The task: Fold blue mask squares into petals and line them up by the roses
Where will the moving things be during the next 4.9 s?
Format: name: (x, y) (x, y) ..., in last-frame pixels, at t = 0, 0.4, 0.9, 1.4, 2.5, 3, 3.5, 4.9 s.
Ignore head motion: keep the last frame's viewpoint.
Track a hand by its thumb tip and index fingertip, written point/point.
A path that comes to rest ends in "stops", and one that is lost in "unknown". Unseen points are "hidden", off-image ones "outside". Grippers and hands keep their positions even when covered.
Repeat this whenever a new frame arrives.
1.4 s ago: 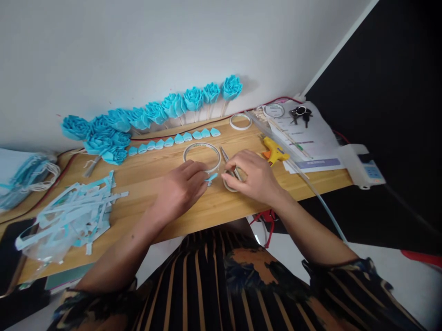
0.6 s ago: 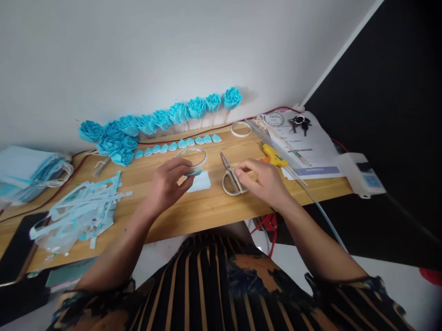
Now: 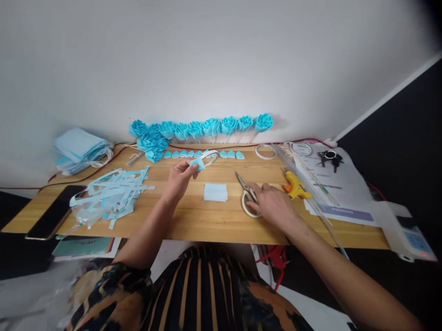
white-handled scissors: (248, 194) (254, 187) (240, 211) (239, 221) (231, 195) (229, 196) (230, 196) (239, 182)
thin white tape roll: (207, 159) (206, 162) (210, 162) (209, 162) (221, 174) stops
blue mask square petal: (197, 165) (195, 168) (197, 171) (196, 170) (208, 182) (208, 183) (206, 183) (214, 187)
left hand: (198, 165)/(195, 170) (195, 168)/(194, 173) (198, 170)/(196, 179) (197, 170)/(196, 176) (208, 182)/(207, 185) (208, 183)/(206, 185) (206, 182)/(205, 185) (214, 189)/(214, 188)
right hand: (251, 201)/(255, 190) (252, 195)/(249, 179) (256, 207)/(225, 198) (271, 216)/(224, 212) (243, 185)/(217, 194) (241, 189)/(216, 196) (243, 187)/(215, 193) (229, 186)/(232, 173)

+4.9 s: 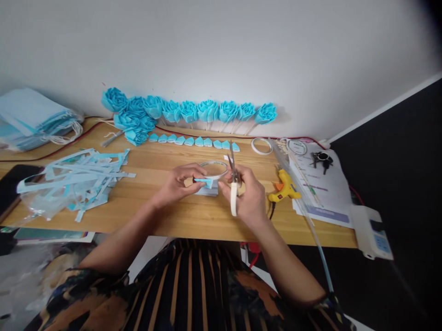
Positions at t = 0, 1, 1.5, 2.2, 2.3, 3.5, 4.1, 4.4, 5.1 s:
white-handled scissors: (234, 180) (246, 174) (260, 180) (226, 203) (227, 199) (233, 195) (235, 198) (234, 208) (296, 255)
thin white tape roll: (214, 170) (211, 170) (210, 164) (210, 166) (210, 165) (210, 166) (211, 166) (208, 164) (245, 170)
blue mask square petal: (205, 183) (203, 183) (195, 174) (193, 176) (194, 176) (193, 177) (195, 176) (194, 171) (234, 164)
left hand: (206, 185)/(205, 184) (205, 184)/(205, 183) (198, 177)/(195, 179) (193, 176)/(192, 178) (194, 177)/(194, 180) (194, 177)/(193, 179) (196, 179)/(195, 180) (197, 174)/(192, 176) (235, 167)/(234, 166)
right hand: (223, 183)/(228, 169) (230, 178)/(235, 165) (252, 183)/(243, 168) (236, 194)/(211, 196) (236, 189)/(210, 193) (240, 177)/(213, 184) (232, 186)/(208, 190) (224, 222)/(210, 193) (287, 236)/(266, 224)

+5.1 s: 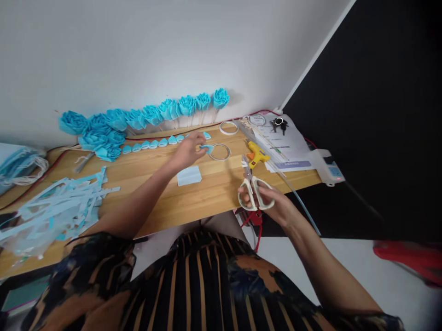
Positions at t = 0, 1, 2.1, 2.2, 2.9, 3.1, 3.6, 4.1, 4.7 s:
white-handled scissors: (252, 185) (199, 184) stops
blue mask square petal: (207, 148) (176, 163) (178, 165) (178, 166) (180, 170) stops
left hand: (208, 150)/(207, 150) (177, 163)/(174, 170) (179, 166)/(176, 171) (180, 166)/(176, 172) (183, 169)/(178, 175) stops
right hand: (258, 185)/(244, 185) (212, 169)/(209, 169) (214, 167)/(212, 167) (213, 165)/(212, 166) (189, 167)/(181, 167) (188, 168)/(180, 169) (189, 169)/(181, 169) (188, 170)/(180, 170) (184, 167)/(180, 159)

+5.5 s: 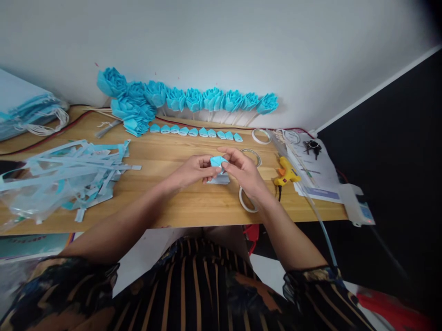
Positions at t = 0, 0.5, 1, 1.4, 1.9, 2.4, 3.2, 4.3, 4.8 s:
right hand: (221, 163)/(217, 150) (224, 165)/(220, 152) (242, 156)/(238, 146) (245, 171)/(240, 168) (239, 170)/(236, 171) (240, 169)/(237, 172) (239, 169)/(236, 172) (243, 168)/(240, 171) (239, 171)/(236, 171)

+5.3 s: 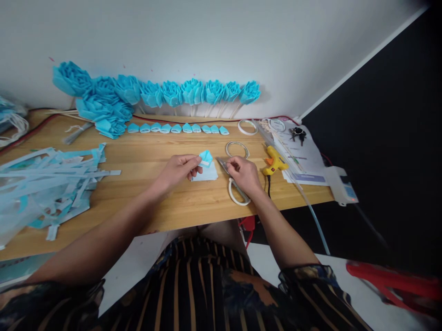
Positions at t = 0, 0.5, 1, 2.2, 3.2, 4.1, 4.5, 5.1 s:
blue mask square petal: (205, 159) (206, 158) (205, 160) (202, 156) (195, 152) (192, 148) (192, 150) (200, 151)
left hand: (203, 157)/(201, 171) (204, 158)/(201, 172) (202, 158)/(200, 173) (199, 153)/(199, 166) (198, 154)/(191, 162) (193, 147)/(190, 153) (197, 152)/(193, 157) (198, 154)/(192, 159)
right hand: (228, 165)/(227, 167) (231, 157)/(227, 158) (218, 158)/(211, 157) (218, 155)/(208, 145) (197, 146)/(192, 135) (195, 154)/(190, 132) (195, 149)/(192, 140) (195, 150)/(194, 137)

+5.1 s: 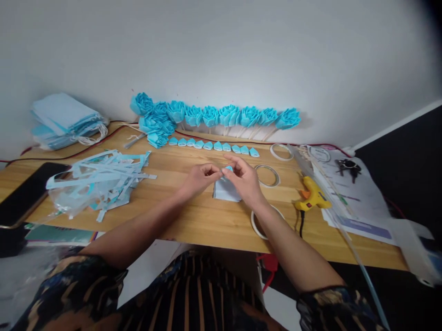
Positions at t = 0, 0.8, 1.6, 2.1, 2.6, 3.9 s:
blue mask square petal: (227, 170) (219, 168) (227, 172) (222, 161) (221, 164) (224, 165)
left hand: (225, 173)/(219, 177) (219, 165)/(215, 170) (229, 180)/(218, 183) (224, 172)/(215, 175) (220, 168)/(212, 172) (225, 172)/(216, 175)
right hand: (222, 169)/(224, 156) (226, 166)/(224, 154) (223, 168)/(223, 153) (224, 167)/(225, 171) (233, 162)/(227, 168) (231, 163)/(230, 175)

